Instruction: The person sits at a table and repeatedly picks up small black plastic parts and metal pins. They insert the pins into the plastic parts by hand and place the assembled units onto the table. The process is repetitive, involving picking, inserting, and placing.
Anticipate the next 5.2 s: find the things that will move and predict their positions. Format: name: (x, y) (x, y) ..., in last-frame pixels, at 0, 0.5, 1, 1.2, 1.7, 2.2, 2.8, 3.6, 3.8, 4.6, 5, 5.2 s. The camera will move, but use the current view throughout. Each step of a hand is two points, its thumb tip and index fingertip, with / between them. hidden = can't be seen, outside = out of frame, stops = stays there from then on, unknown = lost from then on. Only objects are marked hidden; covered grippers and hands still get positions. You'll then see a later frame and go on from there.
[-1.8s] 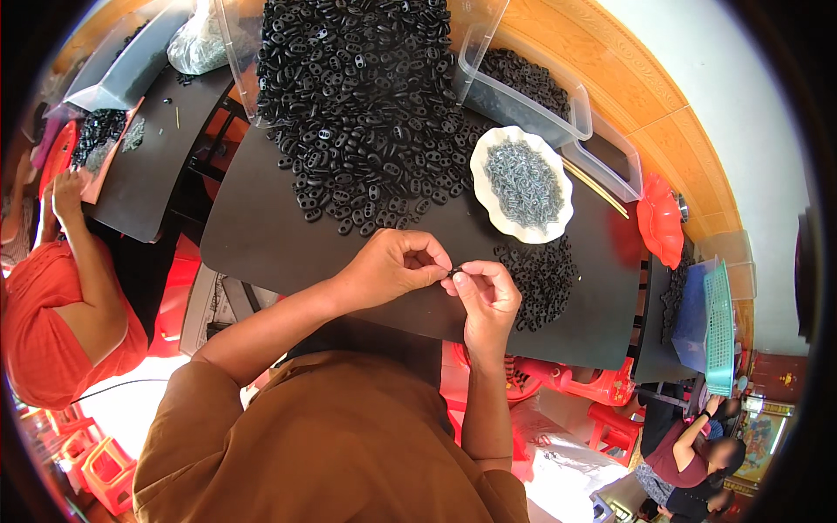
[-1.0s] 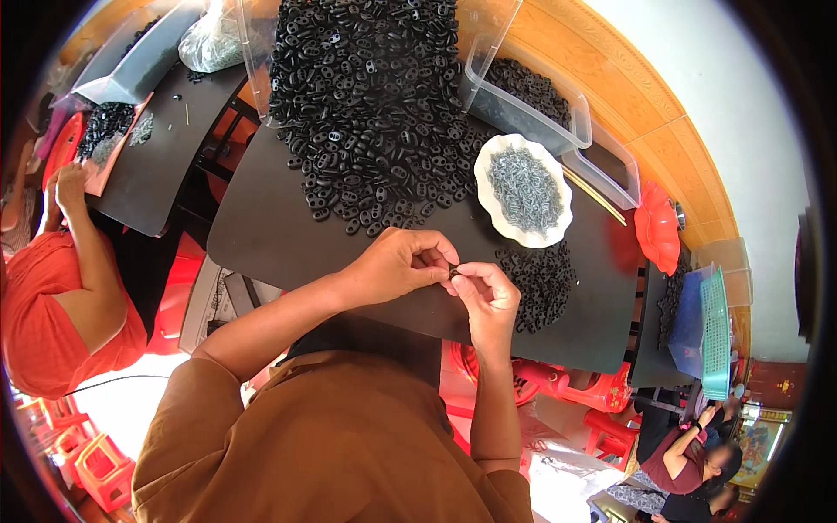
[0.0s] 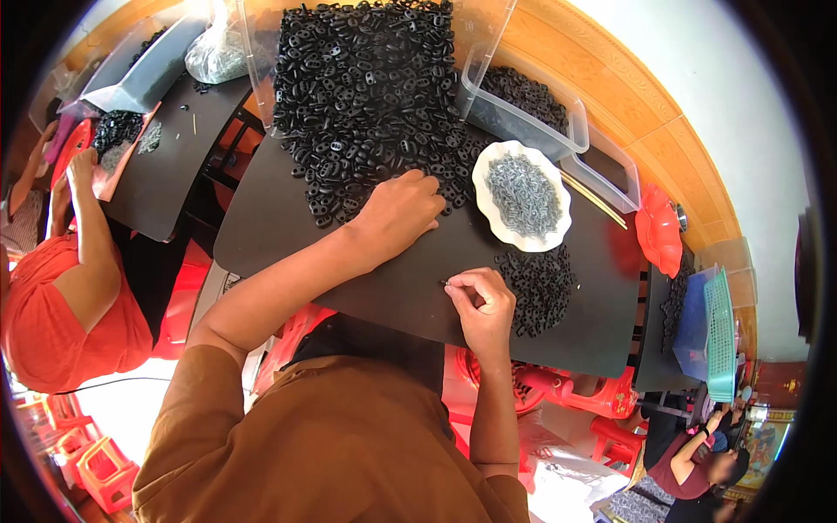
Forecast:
black oval plastic shell: hidden (451, 261) (449, 271) (450, 274) (450, 279) (450, 286) (448, 293) (446, 301) (448, 298) (449, 298) (458, 292) hidden
left hand: (430, 223)/(429, 212) (448, 264)/(454, 253) (441, 273)/(446, 264) (441, 276)/(446, 267) (442, 279)/(447, 271) (440, 285)/(445, 280) (439, 293)/(445, 287) (438, 302)/(443, 295) (440, 302)/(445, 294) (442, 300)/(446, 295) (448, 294)/(459, 280) (447, 289)/(464, 265)
right hand: (451, 288)/(455, 284) (457, 283)/(461, 279) (453, 283)/(458, 279) (451, 285)/(460, 279) (450, 289)/(460, 279) (450, 293)/(458, 283) (452, 300)/(458, 293) (453, 305)/(457, 304) (453, 302)/(458, 301) (454, 302)/(461, 304) (466, 292)/(472, 290) (519, 220)/(525, 216)

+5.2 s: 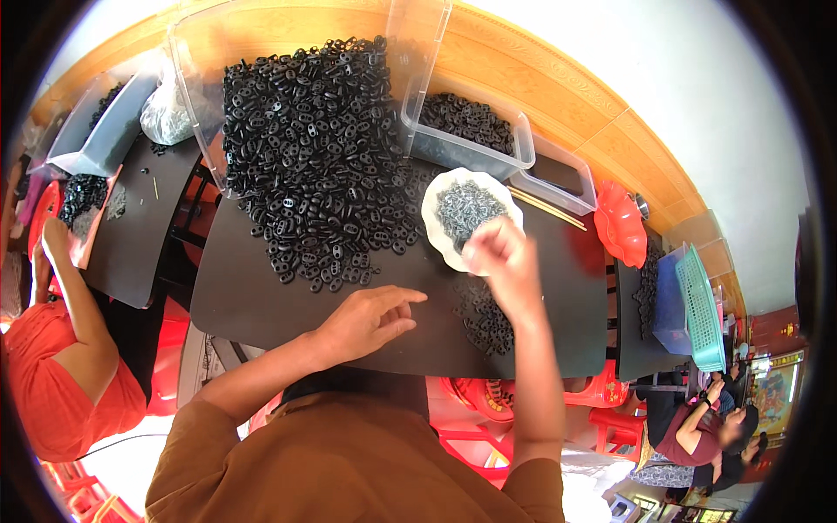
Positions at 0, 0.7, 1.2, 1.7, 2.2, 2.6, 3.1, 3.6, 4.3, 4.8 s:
left hand: (410, 324)/(422, 299) (407, 327)/(418, 316) (449, 319)/(458, 305) (437, 312)/(437, 307) (422, 310)/(426, 301) (422, 310)/(425, 299) (425, 314)/(423, 307) (418, 315)/(421, 312) stops
right hand: (469, 248)/(473, 244) (470, 254)/(468, 248) (472, 237)/(478, 235) (477, 283)/(474, 276) (430, 313)/(431, 308) (432, 316)/(431, 312) stops

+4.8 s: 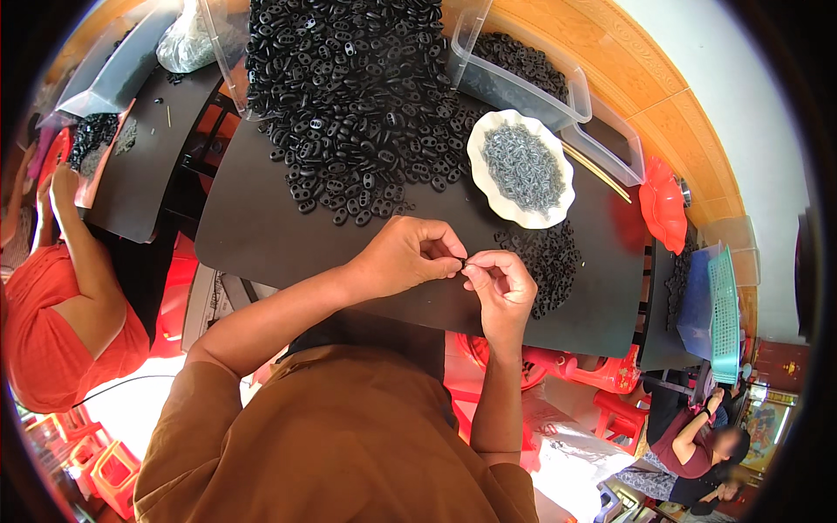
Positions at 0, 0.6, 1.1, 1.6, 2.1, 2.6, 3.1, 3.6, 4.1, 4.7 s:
small black plastic insert: (464, 263) (463, 264) (466, 251) (458, 256) (449, 259) (441, 263) (454, 261) (446, 260) stops
left hand: (455, 267)/(455, 262) (458, 268)/(457, 264) (460, 254)/(460, 250) (446, 266)/(448, 257) (444, 269)/(444, 261) (433, 243)/(435, 233) (405, 223)/(415, 214) (430, 246)/(441, 231) (432, 249)/(437, 242) (431, 252)/(433, 245)
right hand: (469, 266)/(474, 261) (466, 266)/(469, 263) (463, 261)/(468, 252) (454, 266)/(460, 263) (451, 269)/(457, 267) (451, 266)/(455, 265) (456, 265)/(462, 264) (453, 263)/(455, 257) (445, 263)/(450, 258) (447, 262)/(452, 264)

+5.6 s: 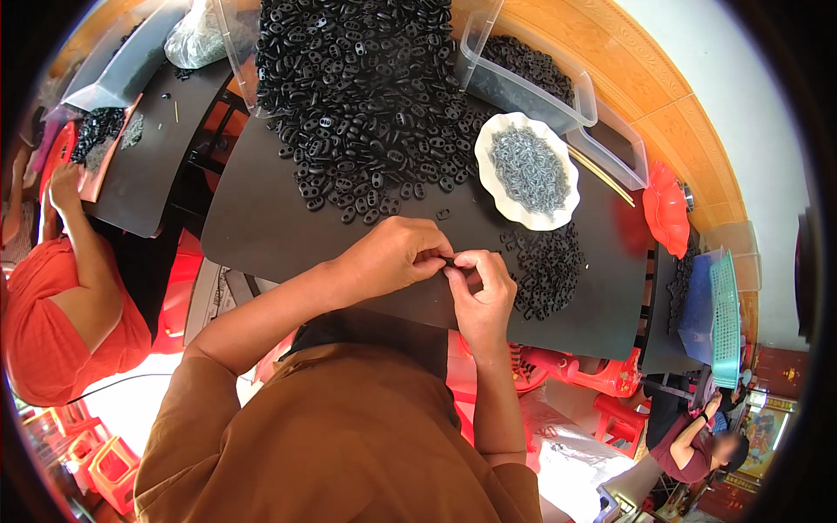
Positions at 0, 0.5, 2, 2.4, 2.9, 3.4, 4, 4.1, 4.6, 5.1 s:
small black plastic insert: (442, 214) (442, 214) (442, 214) (442, 214) (445, 216) (455, 238) hidden hidden hidden (462, 244)
left hand: (438, 262)/(446, 255) (442, 263)/(448, 255) (442, 260)/(450, 253) (437, 255)/(448, 246) (430, 229)/(437, 213) (442, 243)/(436, 236) (503, 184)/(505, 182) (504, 184)/(507, 183) (481, 209)/(472, 209) (452, 242)/(454, 238)
right hand: (451, 268)/(458, 261) (454, 267)/(460, 263) (457, 269)/(461, 267) (573, 119)/(576, 107) (539, 237)/(542, 234) (459, 247)/(464, 236) (452, 249)/(458, 240) (453, 251)/(461, 243) (469, 248)/(467, 245) (464, 247)/(466, 236)

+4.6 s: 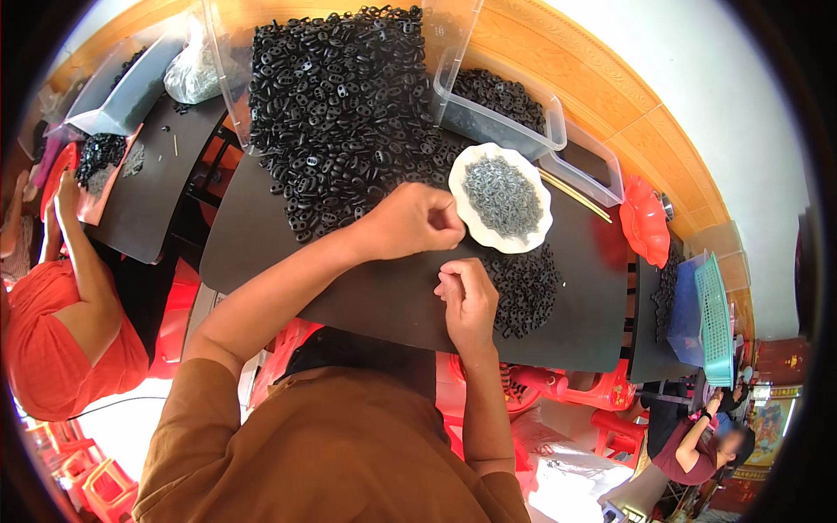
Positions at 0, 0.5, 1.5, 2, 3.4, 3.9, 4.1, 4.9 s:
left hand: (455, 237)/(447, 237) (430, 269)/(431, 265) (423, 273)/(429, 268) stops

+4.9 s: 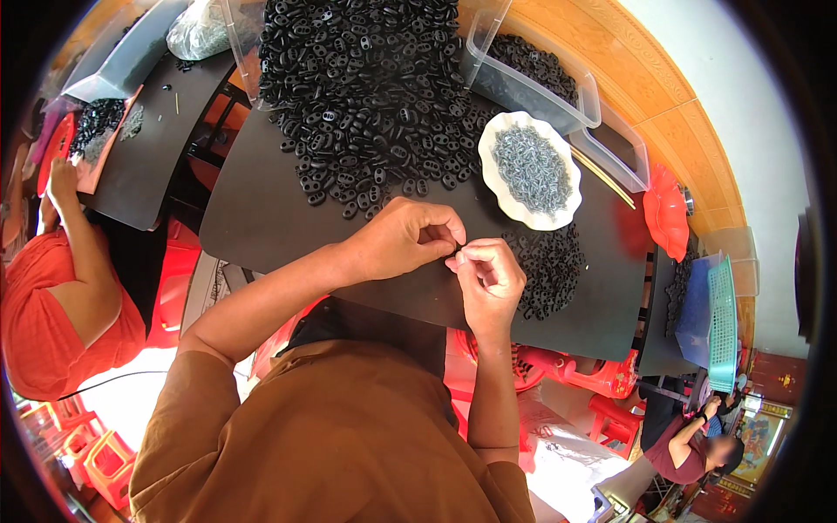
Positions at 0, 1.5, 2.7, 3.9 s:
black oval plastic shell: hidden hidden (442, 224) (450, 247)
left hand: (450, 246)/(456, 243) (403, 230)/(402, 217) (438, 226)/(444, 217) (440, 249)/(447, 241)

